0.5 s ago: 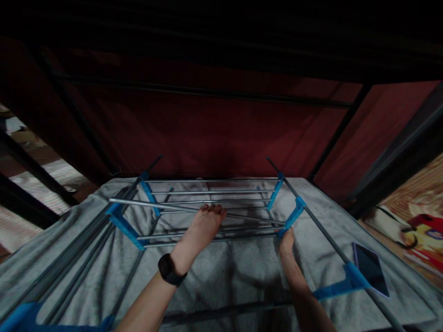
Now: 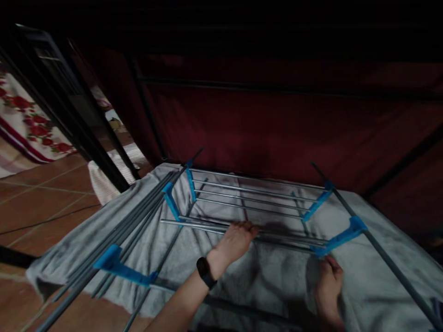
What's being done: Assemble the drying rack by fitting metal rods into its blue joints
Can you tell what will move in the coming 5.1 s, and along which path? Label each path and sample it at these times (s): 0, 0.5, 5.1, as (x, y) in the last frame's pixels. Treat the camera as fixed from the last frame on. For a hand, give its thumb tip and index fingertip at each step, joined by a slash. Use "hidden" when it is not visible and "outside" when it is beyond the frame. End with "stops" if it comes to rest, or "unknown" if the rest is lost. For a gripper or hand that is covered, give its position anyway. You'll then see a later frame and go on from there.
long silver metal rod: (239, 234) (248, 250) (228, 211)
left hand: (250, 236)/(257, 235) (249, 255)/(253, 252) (257, 222)/(265, 220)

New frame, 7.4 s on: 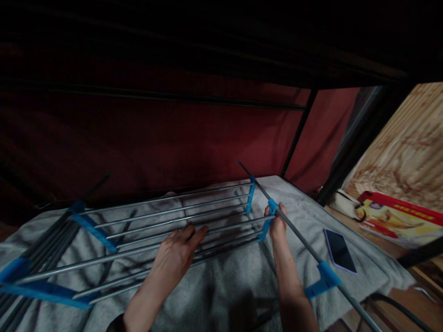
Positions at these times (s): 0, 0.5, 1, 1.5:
left hand: (187, 242)/(206, 229) (188, 241)/(206, 229) (201, 240)/(212, 228) (261, 223)/(269, 213)

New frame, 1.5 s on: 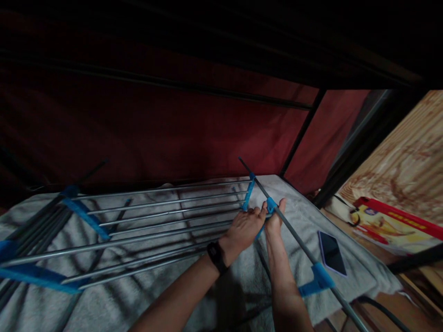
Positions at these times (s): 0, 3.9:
left hand: (257, 221)/(265, 212) (266, 212)/(266, 213)
right hand: (287, 200)/(269, 209) (277, 199)/(270, 207)

